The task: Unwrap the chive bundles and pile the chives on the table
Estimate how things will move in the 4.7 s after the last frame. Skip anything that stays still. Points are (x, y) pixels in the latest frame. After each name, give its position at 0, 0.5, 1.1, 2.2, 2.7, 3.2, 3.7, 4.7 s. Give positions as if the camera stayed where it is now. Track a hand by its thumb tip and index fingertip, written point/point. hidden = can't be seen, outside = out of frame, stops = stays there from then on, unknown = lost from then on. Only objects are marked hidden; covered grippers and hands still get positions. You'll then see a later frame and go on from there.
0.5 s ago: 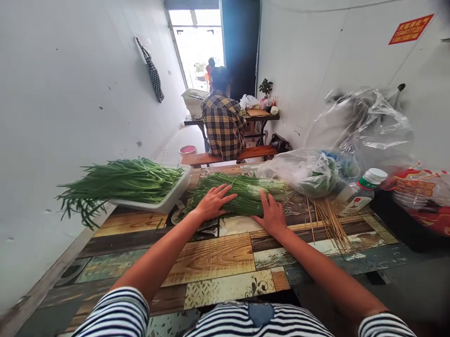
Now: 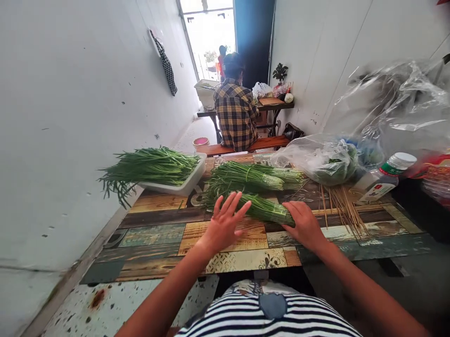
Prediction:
chive bundle: (253, 207) (257, 214) (215, 235) (223, 217) (225, 215) (224, 218) (222, 218) (219, 213)
clear plastic wrap strip: (280, 213) (284, 207) (246, 211) (255, 194) (254, 193) (257, 196) (261, 198) (254, 198)
left hand: (246, 232)/(252, 203) (270, 257)/(272, 187) (233, 238)/(233, 217) (241, 217)/(238, 184) (237, 216)/(237, 194) (241, 216)/(237, 190) (236, 207)/(239, 194) (233, 217)/(236, 199)
right hand: (283, 219)/(281, 203) (301, 220)/(287, 221) (256, 217)/(246, 209) (248, 225)/(240, 222) (260, 211)/(257, 200) (259, 218)/(253, 215) (269, 225)/(263, 219) (282, 229)/(282, 236)

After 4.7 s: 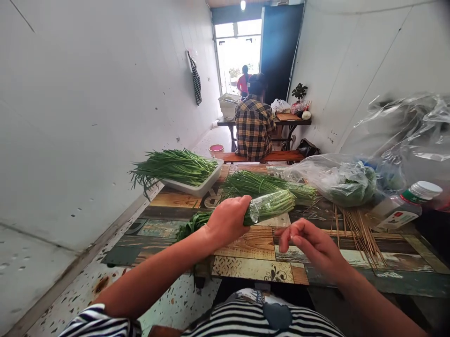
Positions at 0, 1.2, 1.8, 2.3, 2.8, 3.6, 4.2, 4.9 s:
chive bundle: (236, 216) (226, 237) (260, 224) (267, 239) stops
chive bundle: (253, 187) (253, 187) (253, 187) (267, 186) (259, 173) (255, 198) (264, 207) (251, 206)
clear plastic wrap strip: (266, 208) hidden (321, 182) (308, 206) (299, 181) (298, 175) (300, 184) (304, 199)
clear plastic wrap strip: hidden hidden (283, 194) (287, 194) (283, 158) (284, 160) (293, 188) (297, 196)
left hand: (244, 223)/(249, 207) (239, 241)/(243, 226) (268, 239)/(279, 219) (270, 198)/(280, 188) (276, 173)/(279, 160) (279, 174)/(276, 173) (274, 203)/(281, 192) (268, 209)/(268, 197)

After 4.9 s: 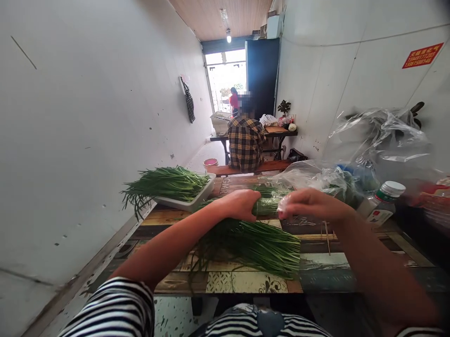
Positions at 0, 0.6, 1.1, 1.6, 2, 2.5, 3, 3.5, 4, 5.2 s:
chive bundle: (236, 215) (241, 228) (235, 214) (254, 225) (254, 231) (260, 234) stops
chive bundle: (267, 195) (267, 195) (267, 195) (267, 195) (267, 195) (270, 194) (268, 191) (265, 184) (255, 183) (263, 219)
clear plastic wrap strip: (283, 205) (284, 212) (284, 218) (328, 191) (330, 219) (330, 228) (327, 224) hidden hidden hidden
clear plastic wrap strip: (273, 203) (270, 205) (283, 216) (325, 191) (329, 217) (325, 224) (321, 217) hidden hidden hidden
clear plastic wrap strip: hidden hidden hidden hidden hidden (292, 197) (294, 193) (298, 187) (298, 186) (286, 214)
left hand: (257, 218)/(258, 206) (255, 231)/(256, 223) (252, 221)/(259, 205) (267, 241)/(278, 221) (276, 266)/(289, 227) (281, 204)/(285, 191) unknown
right hand: (290, 207)/(289, 210) (292, 185)/(275, 195) (292, 202)/(285, 209) (346, 194)/(331, 188) (345, 219)/(337, 217) (325, 227)/(317, 227) (319, 219)/(312, 219) (304, 200)/(300, 203) (296, 192)/(290, 189) unknown

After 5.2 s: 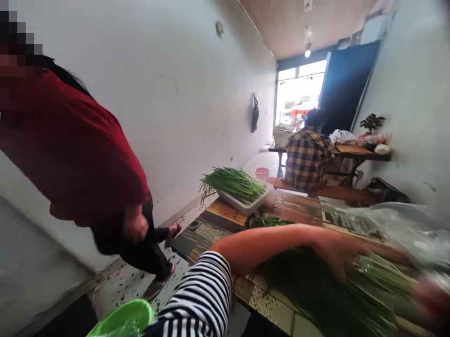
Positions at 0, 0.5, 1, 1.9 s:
chive bundle: (337, 260) (353, 251) (311, 240) (319, 255)
clear plastic wrap strip: (373, 270) hidden hidden outside
left hand: (350, 276)/(371, 263) (355, 272)/(412, 233) (337, 270)/(369, 262) (353, 242)/(355, 226)

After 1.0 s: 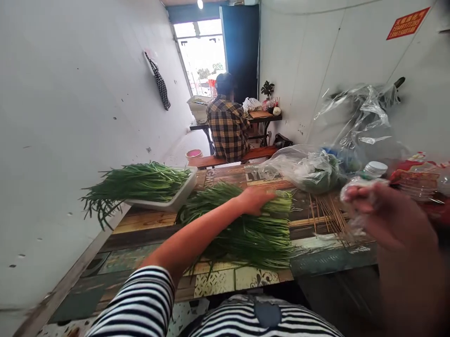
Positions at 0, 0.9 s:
chive bundle: (239, 203) (248, 211)
left hand: (259, 215)/(276, 198) (266, 189)/(265, 177)

